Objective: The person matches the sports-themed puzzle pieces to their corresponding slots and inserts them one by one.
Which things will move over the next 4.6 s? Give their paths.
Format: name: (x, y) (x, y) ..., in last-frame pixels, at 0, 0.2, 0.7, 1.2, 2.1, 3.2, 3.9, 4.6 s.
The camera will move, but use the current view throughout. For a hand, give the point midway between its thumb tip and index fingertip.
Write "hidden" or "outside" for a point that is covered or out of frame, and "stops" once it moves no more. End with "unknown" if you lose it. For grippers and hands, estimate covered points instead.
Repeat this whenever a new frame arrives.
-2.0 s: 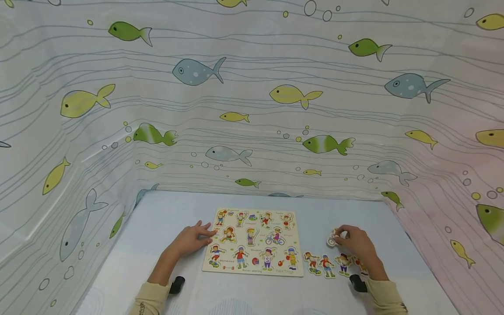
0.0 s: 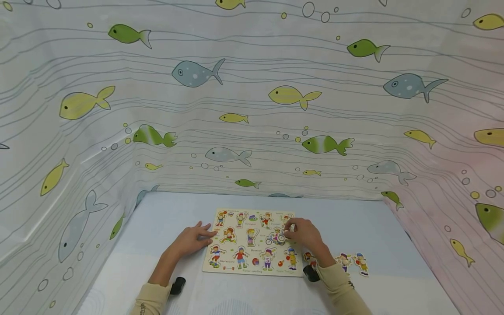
cyclist puzzle piece: (288, 232) (283, 233) (276, 237) stops
right hand: (281, 234) (277, 235) (271, 237) (270, 238) (276, 238) (297, 254) (307, 262) (308, 259)

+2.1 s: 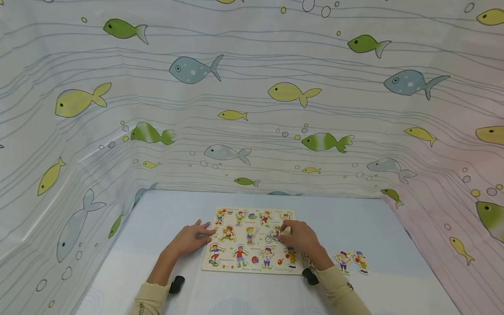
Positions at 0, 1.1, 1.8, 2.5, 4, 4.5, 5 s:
skateboarder puzzle piece: (311, 261) (311, 261) (312, 261) (313, 258) (256, 246) (234, 249) (220, 253)
right hand: (275, 237) (296, 252) (307, 260) (307, 257) (249, 249) (228, 250) (213, 253)

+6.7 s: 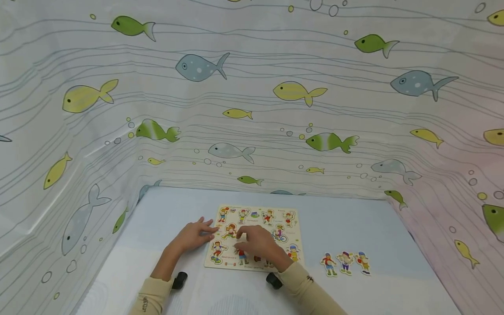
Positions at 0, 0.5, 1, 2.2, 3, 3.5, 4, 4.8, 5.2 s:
right hand: (231, 245) (247, 249) (263, 249) (306, 250) (315, 260) (318, 262) (324, 266) stops

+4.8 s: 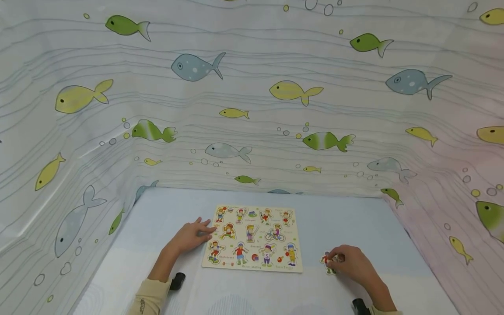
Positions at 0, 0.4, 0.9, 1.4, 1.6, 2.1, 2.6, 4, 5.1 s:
roller skater puzzle piece with red shirt: (328, 262) (327, 262) (327, 262) (318, 257) (313, 255) (296, 250) (276, 248) (242, 252) (240, 253)
right hand: (324, 266) (324, 265) (321, 264) (313, 259) (307, 256) (289, 250) (269, 249) (234, 255) (232, 256)

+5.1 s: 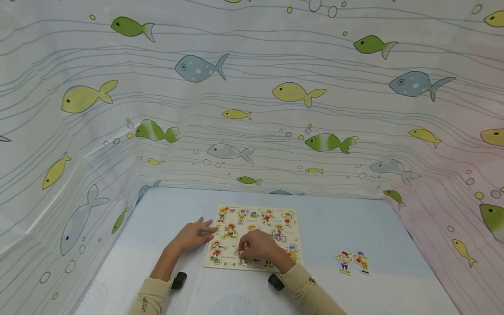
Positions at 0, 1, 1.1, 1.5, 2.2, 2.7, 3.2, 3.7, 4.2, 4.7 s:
right hand: (234, 256) (255, 250) (259, 250) (272, 250) (296, 252) (311, 252) (324, 254) (334, 259) (343, 264) (343, 264)

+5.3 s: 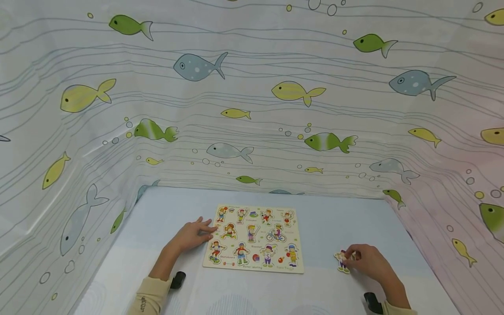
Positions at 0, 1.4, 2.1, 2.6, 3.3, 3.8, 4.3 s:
child in purple cap and trousers puzzle piece: (343, 261) (301, 243) (277, 250) (269, 253) stops
right hand: (341, 262) (298, 244) (271, 253) (264, 256) (265, 256) (280, 250) (302, 248)

